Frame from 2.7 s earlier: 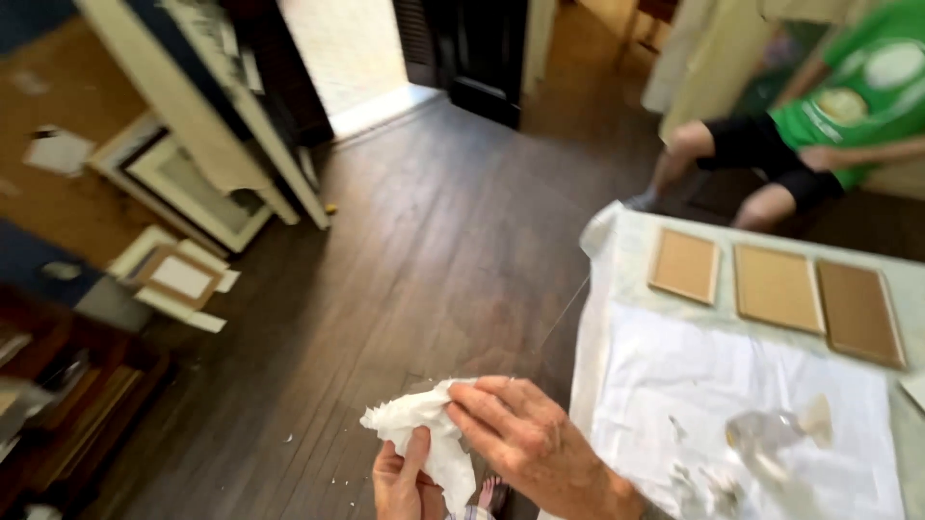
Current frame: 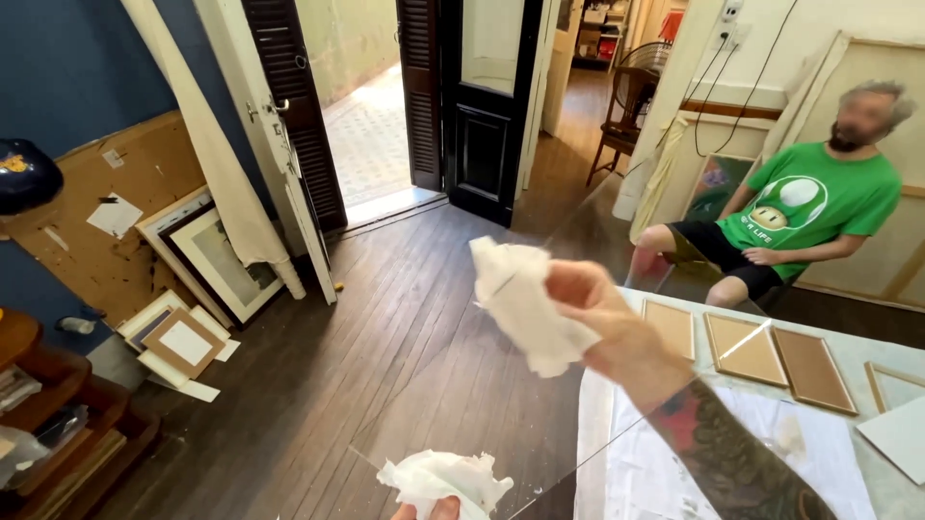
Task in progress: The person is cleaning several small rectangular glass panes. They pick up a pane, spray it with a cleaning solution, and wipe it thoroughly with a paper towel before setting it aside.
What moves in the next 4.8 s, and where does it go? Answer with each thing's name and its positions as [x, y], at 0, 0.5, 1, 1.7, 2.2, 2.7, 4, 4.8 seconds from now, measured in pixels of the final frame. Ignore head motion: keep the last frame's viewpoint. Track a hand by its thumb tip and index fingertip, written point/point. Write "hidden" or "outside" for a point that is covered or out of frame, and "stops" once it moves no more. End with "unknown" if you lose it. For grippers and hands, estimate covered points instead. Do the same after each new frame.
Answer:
clear rectangular glass pane: hidden hidden [537, 328] [480, 302] [489, 279] [562, 298] [531, 270] [534, 279]
folded white paper towel: hidden hidden [440, 471] [446, 437] [445, 439] [472, 454] [461, 401] [463, 404]
crumpled white paper towel: [526, 303] [730, 120] [461, 306] [436, 320] [619, 358] [558, 374] [618, 297] [549, 299]
right hand: [566, 295]/[566, 230] [811, 174]/[706, 137] [489, 366]/[461, 338] [501, 330]/[471, 321] [645, 369]/[635, 330] [559, 389]/[557, 355] [631, 309]/[631, 293] [597, 328]/[578, 317]

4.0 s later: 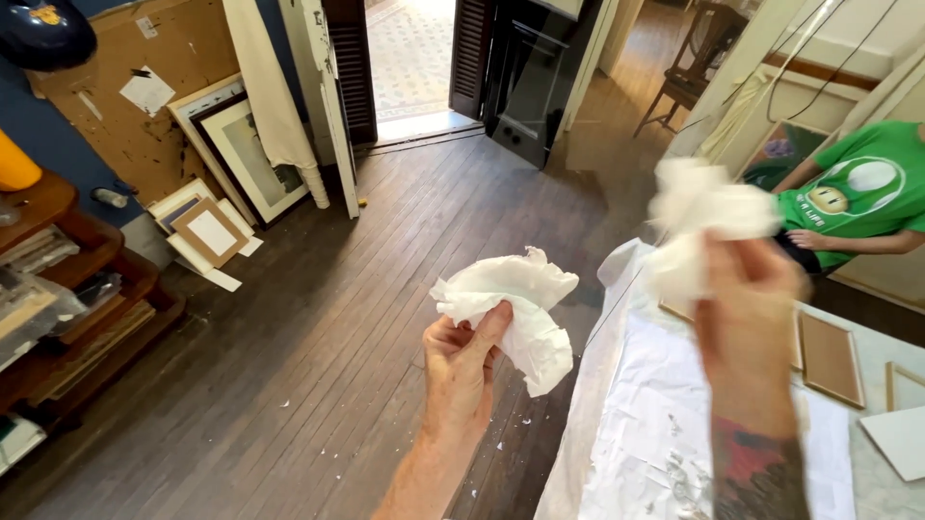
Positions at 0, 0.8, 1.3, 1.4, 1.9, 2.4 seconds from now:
clear rectangular glass pane: [614, 181] [619, 188] [663, 173] [675, 183] [692, 186] [690, 219]
folded white paper towel: [513, 303] [517, 306] [536, 305] [539, 308] [524, 323] [536, 346]
crumpled white paper towel: [701, 224] [648, 202] [701, 253] [685, 252] [642, 345] [902, 91]
left hand: [505, 312]/[504, 298] [512, 312]/[514, 312] [530, 314]/[532, 304] [535, 318]/[537, 311] [525, 324]/[520, 320] [533, 350]/[530, 336]
right hand: [714, 238]/[716, 222] [695, 241]/[680, 224] [731, 248]/[724, 212] [692, 285]/[699, 271] [677, 319]/[622, 303] outside

